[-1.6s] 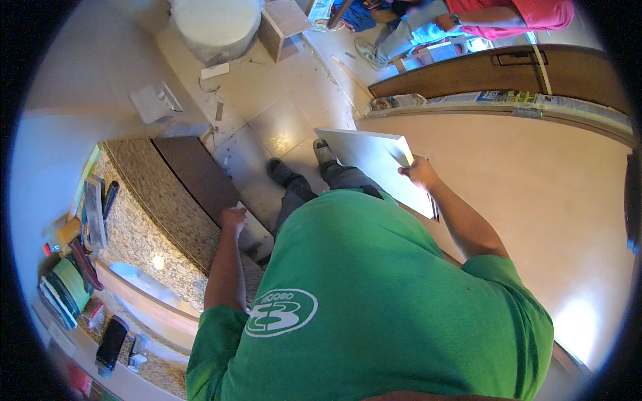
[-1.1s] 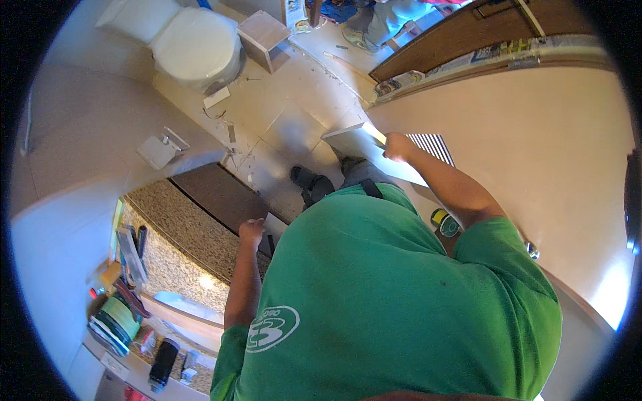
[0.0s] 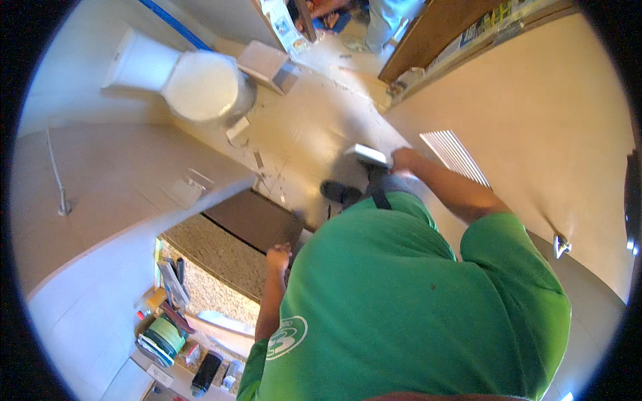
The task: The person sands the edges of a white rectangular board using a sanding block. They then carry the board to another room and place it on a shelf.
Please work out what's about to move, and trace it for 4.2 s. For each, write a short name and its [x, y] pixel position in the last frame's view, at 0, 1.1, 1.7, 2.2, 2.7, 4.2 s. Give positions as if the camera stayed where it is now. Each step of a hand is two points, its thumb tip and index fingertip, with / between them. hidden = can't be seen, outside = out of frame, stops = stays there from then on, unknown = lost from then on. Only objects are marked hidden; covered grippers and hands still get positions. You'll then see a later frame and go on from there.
white rectangular board: [371, 157] [403, 152] [417, 155] [402, 126] [393, 98] [372, 79]
left hand: [286, 243]/[288, 249] [300, 223]/[301, 231] [300, 220]/[303, 224] [289, 216]/[282, 221] [268, 105]/[279, 112] [277, 58]/[283, 66]
right hand: [391, 175]/[397, 164] [426, 168]/[428, 159] [434, 173]/[441, 165] [423, 145]/[427, 143] [412, 124]/[419, 124] [381, 103]/[387, 111]

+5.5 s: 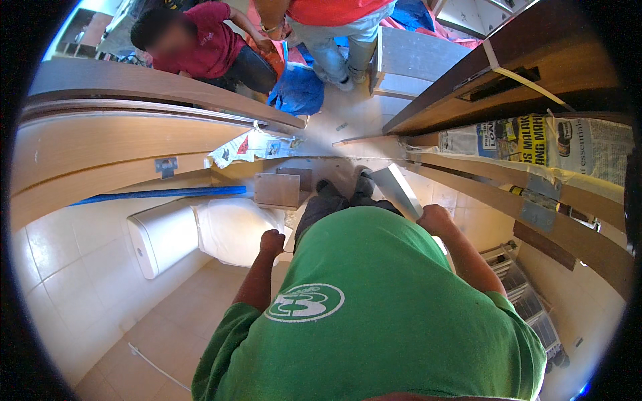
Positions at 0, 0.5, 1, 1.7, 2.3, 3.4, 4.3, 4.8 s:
white rectangular board: [400, 194] [394, 178] [377, 130] [327, 28] outside outside outside outside
left hand: [280, 247]/[278, 241] [286, 234]/[284, 233] [275, 193]/[273, 196] [271, 198]/[273, 199] [277, 156]/[277, 157] [265, 52]/[268, 56] [266, 19]/[273, 20] [241, 22]/[249, 20]
right hand: [420, 222]/[426, 218] [413, 205]/[421, 203] [393, 158]/[404, 156] [353, 35]/[365, 36] outside outside outside outside

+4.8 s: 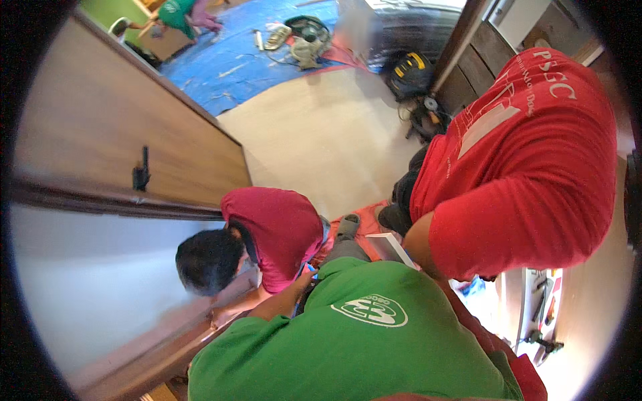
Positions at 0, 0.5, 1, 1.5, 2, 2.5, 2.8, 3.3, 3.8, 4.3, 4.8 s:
white rectangular board: [391, 250] [393, 242] [393, 236] [391, 245] [393, 221] [394, 194] [394, 176] [412, 44] [387, 23] [388, 16] [466, 22]
left hand: [319, 274]/[324, 280] [319, 253]/[326, 259] [321, 217]/[324, 223] [302, 175]/[301, 184] [320, 118]/[318, 123] [365, 105]/[363, 110] [382, 85]/[376, 90] [405, 39]/[420, 36] [383, 9]/[381, 7] outside outside
right hand: [417, 277]/[420, 264] [418, 283]/[424, 273] [407, 284]/[413, 279] [390, 295]/[395, 297] [370, 281]/[375, 284] [373, 248]/[378, 254] [376, 195]/[383, 207] [406, 53]/[416, 61] [390, 140]/[392, 144] [420, 119]/[407, 123] [457, 53]/[460, 54]

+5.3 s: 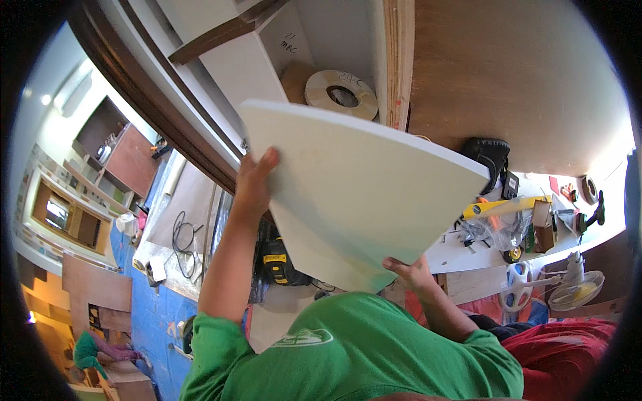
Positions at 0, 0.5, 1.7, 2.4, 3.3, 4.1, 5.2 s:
white rectangular board: [353, 195] [391, 178] [416, 168] [421, 172] [448, 107] [317, 6] [334, 1]
brown cardboard box with cartoon sticker: [296, 82] [299, 88] [297, 28] [319, 70] [188, 190] [169, 248] [167, 274]
left hand: [272, 151]/[277, 142] [315, 109]/[319, 115] [312, 50]/[280, 52] [318, 109]/[282, 103] [187, 231]/[176, 222] [173, 285]/[169, 285] [191, 298]/[182, 307]
right hand: [382, 261]/[384, 247] [413, 269]/[420, 258] [416, 257]/[419, 255] [418, 252]/[417, 256] [573, 247]/[585, 183] outside outside

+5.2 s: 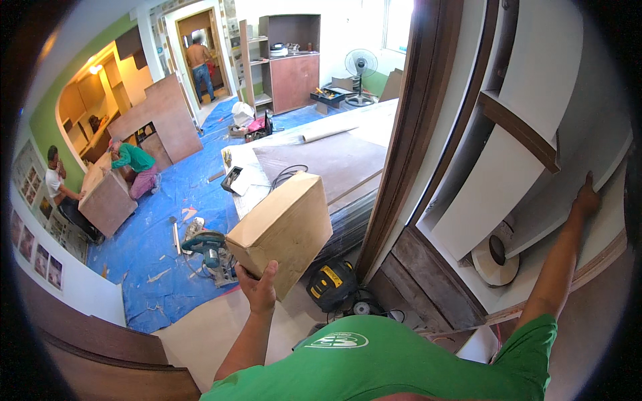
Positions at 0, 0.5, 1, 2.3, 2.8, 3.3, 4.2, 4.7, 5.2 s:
white rectangular board: [572, 170] [554, 211] [541, 220] [541, 230] stops
brown cardboard box with cartoon sticker: [283, 233] [282, 242] [285, 253] [315, 270] [363, 242] [374, 238] [379, 273] [330, 259] [299, 260]
left hand: [273, 263]/[251, 255] [275, 269]/[255, 263] [278, 274]/[260, 273] [281, 289]/[284, 283] [339, 280]/[327, 252] [325, 267]/[328, 236] [336, 284]/[346, 250] [316, 277]/[312, 247] [294, 284]/[283, 256]
right hand: [588, 169]/[588, 191] [592, 172]/[600, 189] [581, 197]/[583, 196] [410, 339]/[410, 331] [400, 313]/[398, 314] [370, 363]/[378, 372] [391, 365]/[386, 359] [402, 330]/[390, 338] [404, 303]/[402, 316]

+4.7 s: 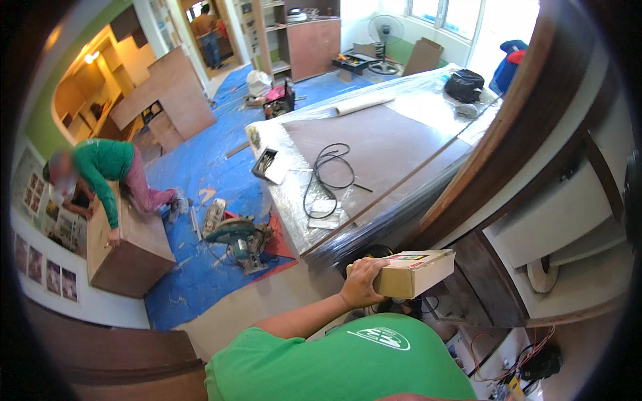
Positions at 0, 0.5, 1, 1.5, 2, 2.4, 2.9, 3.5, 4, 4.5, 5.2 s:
brown cardboard box with cartoon sticker: [406, 274] [374, 275] [401, 263] [459, 280] [518, 292] [532, 309] [529, 302] [547, 287] [564, 255] stops
left hand: [388, 292]/[388, 261] [362, 299]/[353, 273] [381, 302]/[375, 268] [427, 307]/[445, 275] [490, 325]/[509, 306] [503, 354]/[524, 341] [509, 318]/[507, 302] [521, 292]/[520, 290] [437, 304]/[430, 295] [353, 332]/[337, 328] [389, 327]/[384, 326]
right hand: [457, 332]/[444, 339] [458, 304]/[455, 317] [444, 322]/[443, 330] [402, 379]/[397, 386] [500, 349]/[494, 332] [536, 354]/[538, 330] [536, 359]/[545, 333] [553, 338]/[568, 317] [569, 282]/[576, 273] [578, 267]/[582, 262] [470, 340]/[470, 328]

